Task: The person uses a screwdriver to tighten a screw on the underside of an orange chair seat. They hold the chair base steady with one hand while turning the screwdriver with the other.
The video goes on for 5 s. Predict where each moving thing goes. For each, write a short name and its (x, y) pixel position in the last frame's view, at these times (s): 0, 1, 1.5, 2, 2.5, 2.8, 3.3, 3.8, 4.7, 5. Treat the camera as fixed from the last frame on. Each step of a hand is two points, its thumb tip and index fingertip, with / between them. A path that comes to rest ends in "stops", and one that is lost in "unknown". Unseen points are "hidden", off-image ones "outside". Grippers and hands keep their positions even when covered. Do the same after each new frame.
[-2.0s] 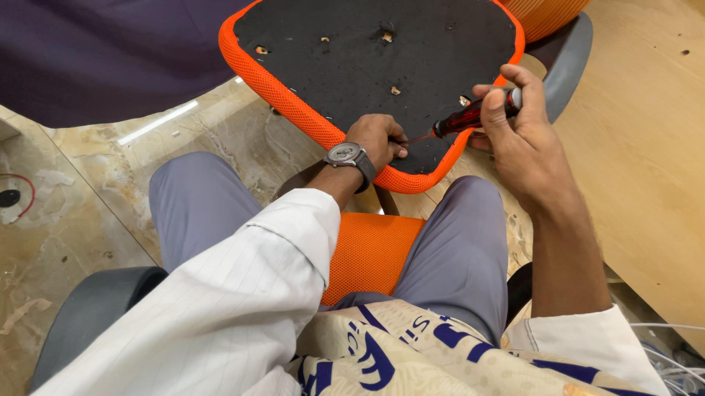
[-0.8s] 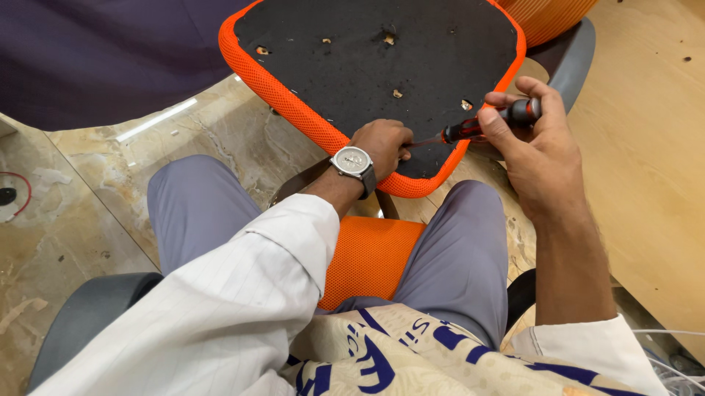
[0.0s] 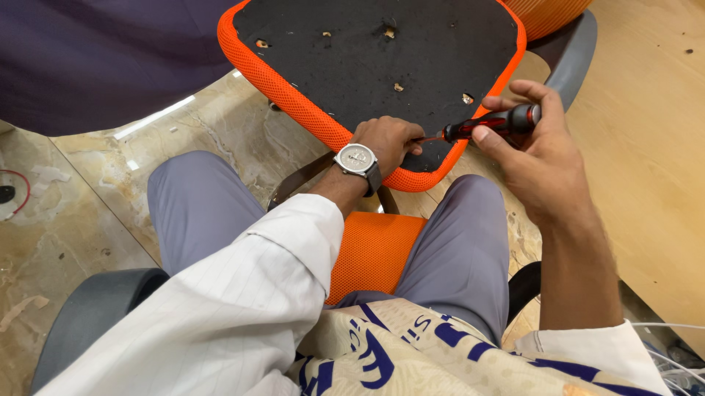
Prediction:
right hand: (482, 130)/(509, 86) (480, 125)/(506, 78) (484, 129)/(517, 77) (485, 129)/(514, 81) (492, 126)/(511, 77) (490, 133)/(510, 83) (485, 121)/(510, 90) (479, 117)/(504, 84) (477, 115)/(494, 91) (475, 133)/(495, 82)

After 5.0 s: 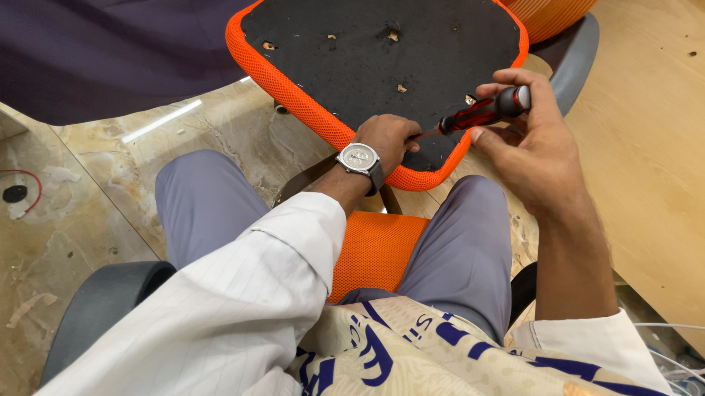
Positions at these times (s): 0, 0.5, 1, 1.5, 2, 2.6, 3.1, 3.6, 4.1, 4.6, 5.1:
red and black screwdriver: (476, 114) (482, 113) (486, 121) (485, 117) (486, 128) (487, 126) (484, 126) (485, 126) (480, 119) (485, 119) (490, 128)
right hand: (476, 130)/(495, 79) (484, 124)/(507, 82) (489, 126)/(511, 82) (487, 132)/(508, 81) (494, 128)/(507, 111) (486, 126)/(510, 90) (492, 118)/(512, 101) (504, 97)/(516, 102) (479, 120)/(503, 87) (495, 113)/(500, 80) (494, 136)/(512, 117)

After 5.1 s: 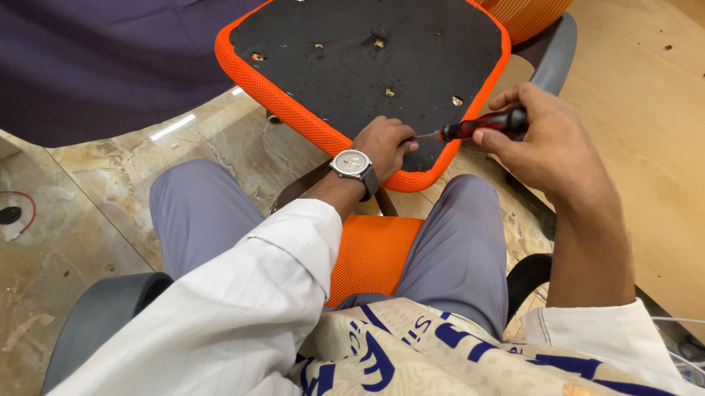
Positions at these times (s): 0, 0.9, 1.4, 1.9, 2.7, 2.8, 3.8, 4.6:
red and black screwdriver: (476, 126) (479, 122) (468, 113) (461, 108) (465, 119) (464, 115) (466, 116) (470, 109)
left hand: (415, 142)/(408, 143) (402, 152)/(399, 145) (402, 154)/(397, 143) (396, 148)/(401, 137) stops
right hand: (480, 134)/(496, 115) (486, 127)/(499, 107) (477, 90)/(488, 82) (462, 106)/(480, 74) (460, 119)/(481, 95) (460, 118)/(487, 85) (458, 115)/(486, 79) (471, 113)/(500, 81)

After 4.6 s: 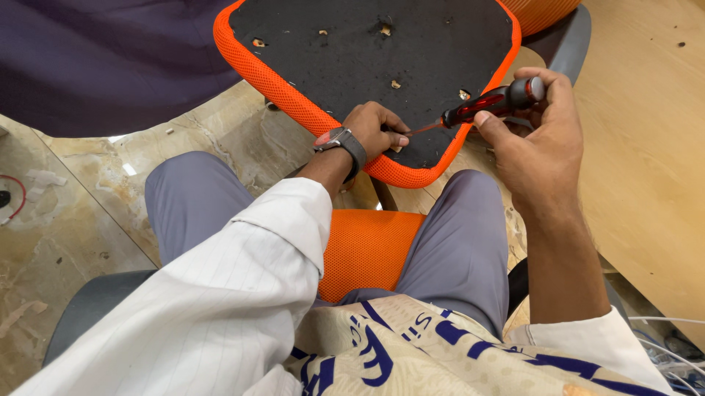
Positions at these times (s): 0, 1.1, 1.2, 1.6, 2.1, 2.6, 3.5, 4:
red and black screwdriver: (483, 107) (478, 104) (483, 105) (476, 118) (475, 117) (472, 119) (487, 117) (490, 116)
right hand: (483, 111)/(515, 79) (475, 109)/(514, 61) (483, 117)/(518, 67) (477, 123)/(504, 67) (464, 123)/(498, 75) (463, 124)/(503, 73) (489, 111)/(513, 84) (493, 107)/(519, 90)

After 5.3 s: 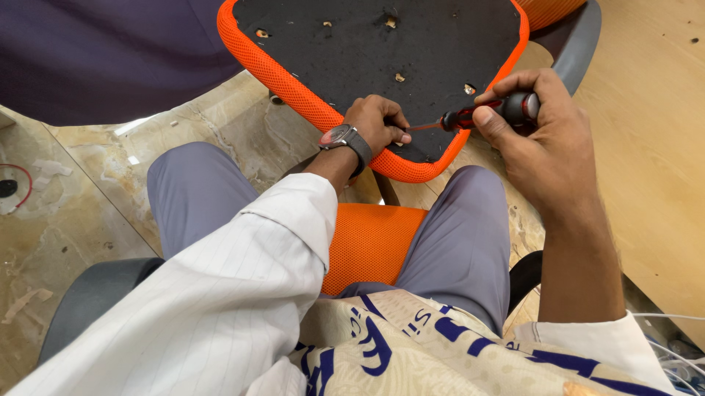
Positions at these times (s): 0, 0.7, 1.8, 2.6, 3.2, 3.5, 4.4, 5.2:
red and black screwdriver: (480, 116) (482, 105) (486, 108) (478, 116) (483, 110) (487, 103) (486, 100) (485, 108)
right hand: (479, 112)/(495, 96) (479, 89)/(503, 84) (498, 92)/(516, 66) (463, 113)/(487, 89) (473, 102)/(500, 84) (477, 110)/(506, 82) (477, 100)/(502, 90) (481, 99)/(509, 78)

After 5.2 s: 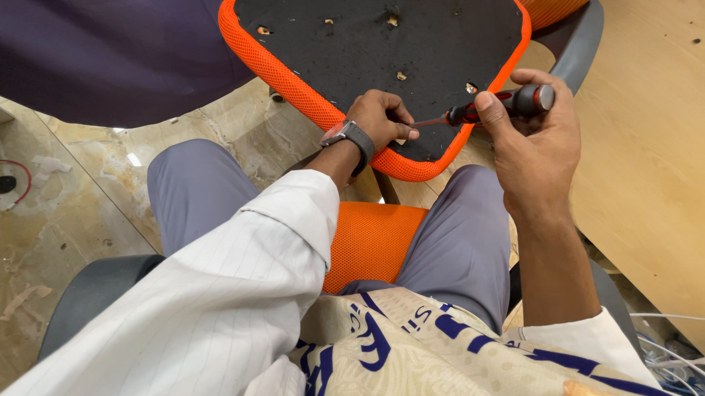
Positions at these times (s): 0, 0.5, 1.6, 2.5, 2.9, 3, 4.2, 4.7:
right hand: (485, 97)/(513, 77) (481, 97)/(509, 75) (484, 103)/(513, 76) (486, 93)/(515, 64) (476, 95)/(516, 58) (478, 95)/(515, 67) (477, 100)/(513, 63) (480, 98)/(516, 68)

